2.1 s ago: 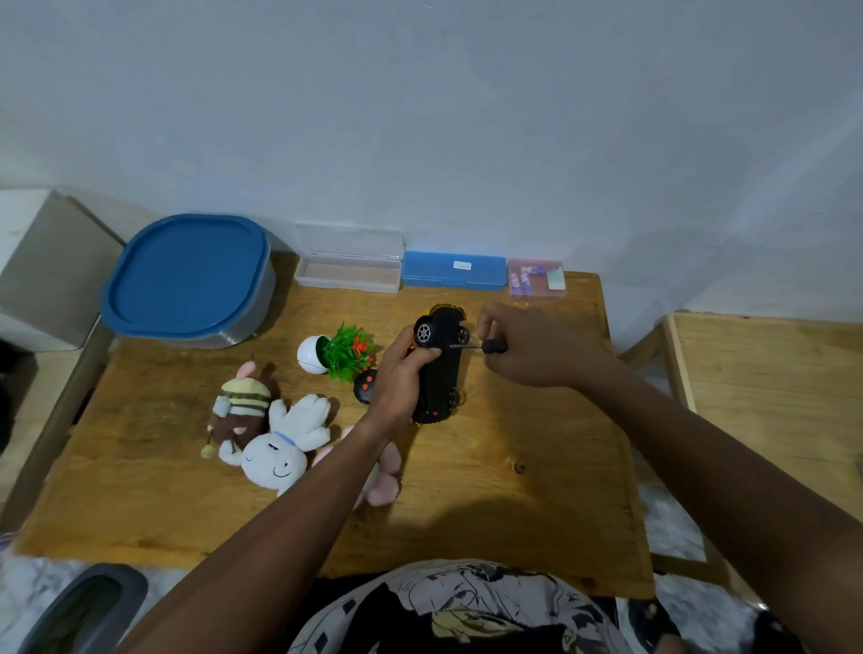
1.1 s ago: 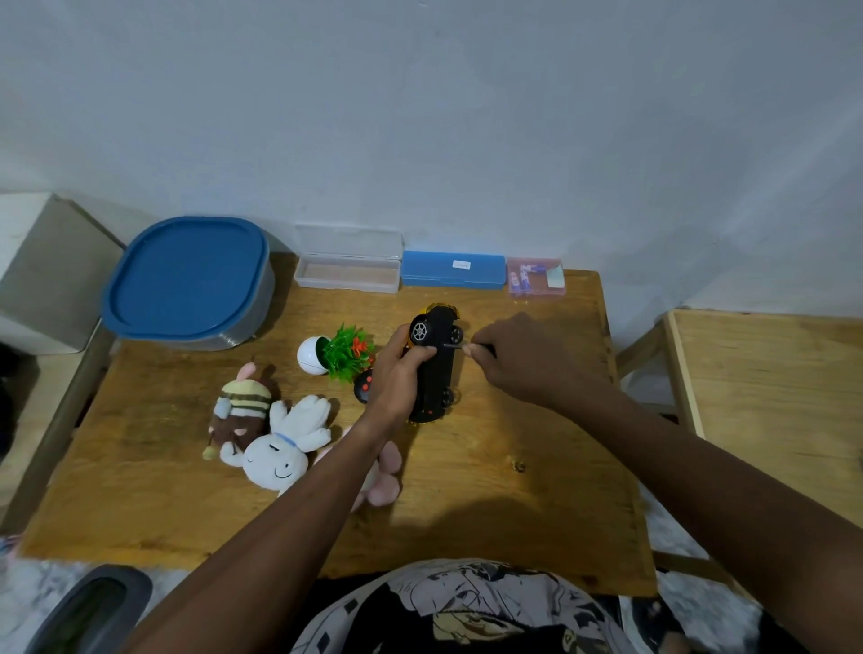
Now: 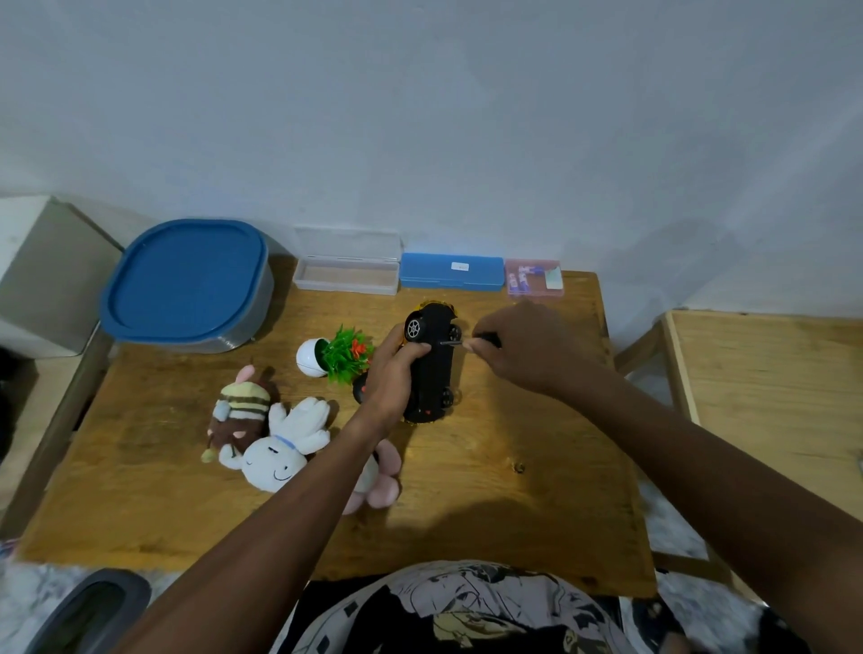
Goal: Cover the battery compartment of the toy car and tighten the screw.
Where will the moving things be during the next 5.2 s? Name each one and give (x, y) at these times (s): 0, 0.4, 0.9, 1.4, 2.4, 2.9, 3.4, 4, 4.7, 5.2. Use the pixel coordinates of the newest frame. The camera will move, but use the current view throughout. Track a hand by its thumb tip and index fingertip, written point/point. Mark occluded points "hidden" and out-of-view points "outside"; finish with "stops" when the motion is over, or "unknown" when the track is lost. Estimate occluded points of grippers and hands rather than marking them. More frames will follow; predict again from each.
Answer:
gold toy car: (430, 363) (426, 363) (427, 365) (426, 363) (426, 358) (425, 364) (425, 363) (418, 358) (435, 366) (413, 329)
small black-handled screwdriver: (475, 341) (470, 347) (468, 348) (465, 345) (469, 339) (468, 349) (466, 353) (479, 336) (479, 382) (491, 420)
left hand: (426, 344)/(435, 328) (421, 343)/(428, 332) (423, 344)/(430, 332) (423, 343)/(432, 325) (421, 339)/(427, 322) (422, 346)/(429, 332) (426, 344)/(435, 325) (408, 334)/(422, 337) (428, 351)/(438, 353) (422, 312)/(401, 313)
right hand: (465, 340)/(481, 354) (467, 357)/(468, 343) (459, 354)/(469, 344) (462, 342)/(481, 358) (458, 336)/(469, 347) (462, 355)/(473, 342) (469, 337)/(471, 366) (486, 334)/(479, 350) (472, 390)/(484, 379) (407, 366)/(422, 322)

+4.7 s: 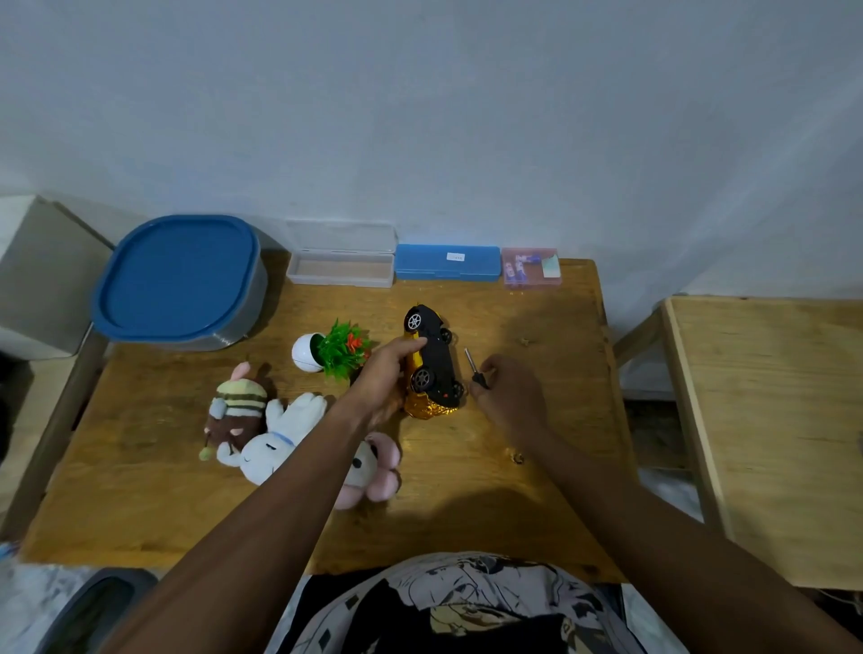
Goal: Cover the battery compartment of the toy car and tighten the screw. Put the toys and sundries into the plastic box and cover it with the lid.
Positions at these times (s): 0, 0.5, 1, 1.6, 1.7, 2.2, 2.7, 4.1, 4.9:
gold toy car: (431, 359) (408, 322) (442, 350) (447, 366) (446, 365) (436, 369) stops
small black-handled screwdriver: (476, 373) (489, 412) (489, 412) (490, 351) (479, 337) (361, 258) (345, 264) hidden hidden
clear hinged pencil case: (341, 260) (341, 260) (341, 260) (341, 260) (341, 260) (344, 255) (342, 260) (324, 260) (341, 262)
left hand: (424, 344)/(434, 345) (416, 305)/(396, 306) (458, 342)/(434, 333) (475, 354)/(426, 325) (467, 342)/(421, 317) (311, 286)/(310, 226) (313, 279)/(310, 228) (258, 265)/(267, 261) (107, 293)/(91, 305)
right hand: (470, 381)/(481, 370) (402, 359)/(416, 315) (465, 360)/(457, 354) (482, 360)/(485, 352) (475, 348)/(474, 339) (372, 265)/(371, 262) (363, 254)/(363, 235) (342, 270)/(341, 248) (221, 300)/(234, 292)

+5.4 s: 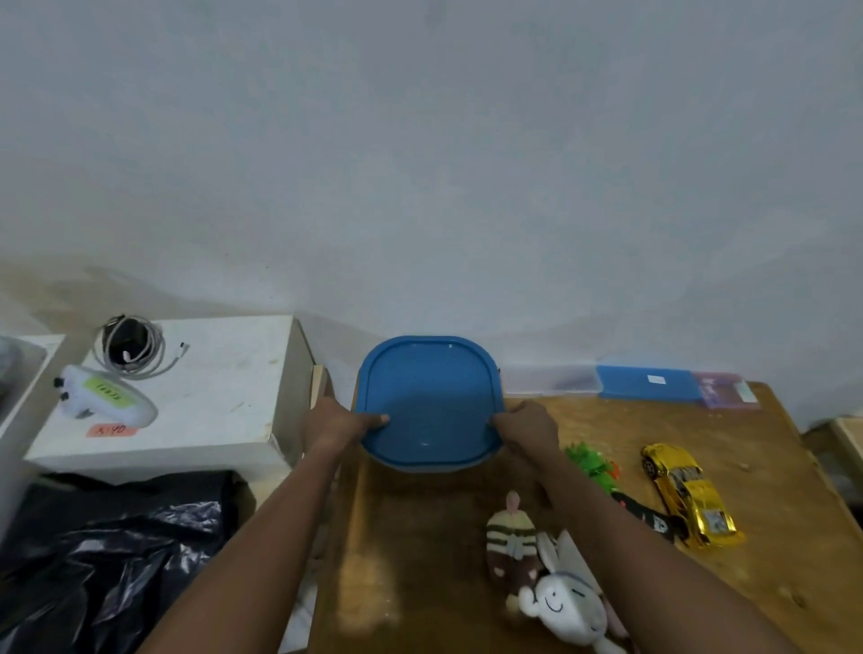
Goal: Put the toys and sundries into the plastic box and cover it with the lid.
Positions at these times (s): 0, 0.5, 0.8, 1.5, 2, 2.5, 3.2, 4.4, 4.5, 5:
blue plastic box lid: (429, 401) (431, 399) (431, 395) (421, 458) (416, 625) (392, 616) (406, 604) stops
white bunny plush: (568, 597) (568, 597) (568, 597) (568, 597) (568, 597) (568, 597) (568, 597) (605, 539) (594, 507) (429, 408)
black remote control: (650, 518) (650, 518) (650, 518) (650, 518) (650, 518) (650, 518) (650, 518) (665, 500) (670, 475) (506, 375)
left hand: (389, 418)/(353, 426) (389, 417)/(357, 426) (385, 408)/(357, 423) (356, 487)/(336, 499) outside outside/(310, 653) outside/(470, 597) (621, 574)/(611, 526) (616, 542)/(592, 495) (441, 442)/(425, 395)
right hand: (491, 425)/(501, 427) (494, 419)/(505, 420) (495, 413)/(502, 417) (508, 509)/(509, 471) outside/(509, 619) outside/(467, 631) outside/(586, 627) (644, 520)/(665, 484) (651, 498)/(669, 460) (511, 387)/(506, 373)

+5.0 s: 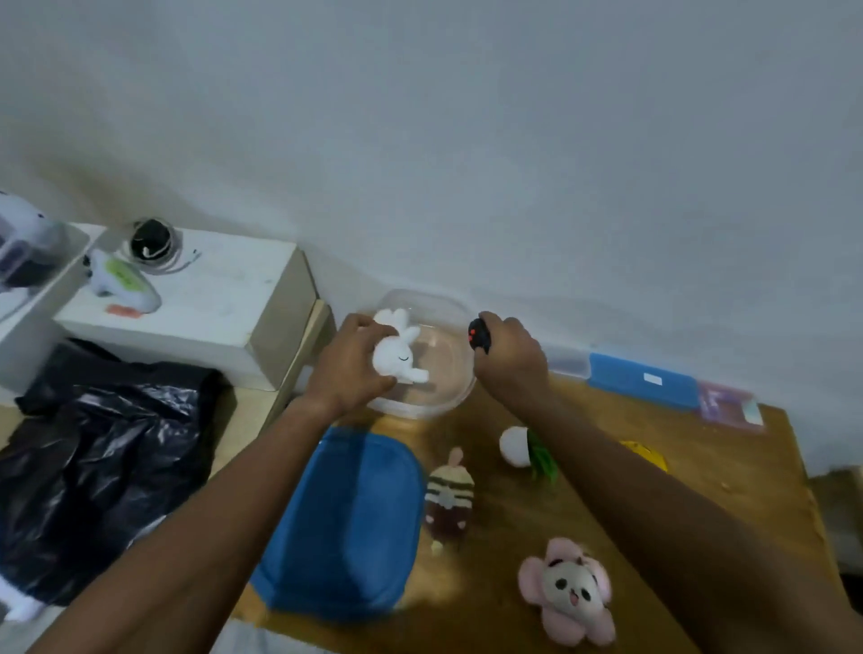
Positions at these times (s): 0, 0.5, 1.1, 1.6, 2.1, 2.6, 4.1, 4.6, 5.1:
white bunny plush: (396, 351) (389, 355) (379, 367) stops
brown striped bee plush: (449, 498) (449, 498) (449, 498) (474, 497) (444, 456) (432, 398) (414, 314) (418, 317) (412, 329)
pink flower plush: (569, 591) (569, 591) (569, 591) (558, 586) (505, 449) (502, 437) (411, 377) (414, 378) (419, 385)
small artificial potted plant: (530, 450) (530, 450) (530, 450) (530, 450) hidden hidden (445, 338) (439, 339) (450, 350)
black remote control: (479, 334) (442, 339) (448, 340) (448, 340) (448, 340) (448, 340) (448, 340) (448, 340) hidden
left hand: (398, 382)/(394, 337) (394, 383)/(393, 346) (486, 449)/(467, 429) (498, 540)/(483, 479) (463, 483)/(446, 427) (451, 417)/(431, 367) (413, 315)/(412, 293) (417, 317)/(421, 298) (355, 381)/(342, 353)
right hand: (481, 347)/(480, 333) (445, 337)/(449, 337) (536, 439)/(544, 408) (562, 625)/(553, 560) (499, 471)/(506, 421) (493, 458)/(505, 407) (410, 381)/(408, 370) (412, 378)/(425, 347) (424, 438)/(443, 395)

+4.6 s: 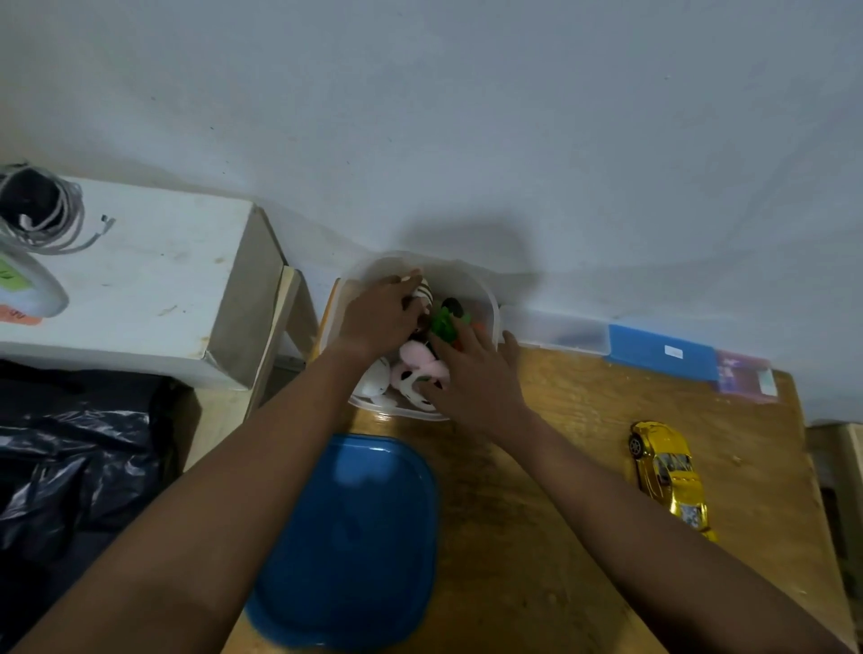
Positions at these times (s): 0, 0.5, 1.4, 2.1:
blue plastic box lid: (345, 541) (345, 541) (390, 459) (416, 336)
brown striped bee plush: (419, 297) (422, 326) (422, 326) hidden
pink flower plush: (421, 375) (434, 394) hidden hidden
small artificial potted plant: (446, 325) (465, 343) (465, 343) hidden
left hand: (418, 297)/(420, 270) (357, 401)/(335, 363) (319, 469)/(273, 433) (338, 312)/(335, 287)
right hand: (420, 379)/(430, 335) (443, 457)/(461, 403) (467, 458)/(481, 453) (497, 325)/(496, 310)

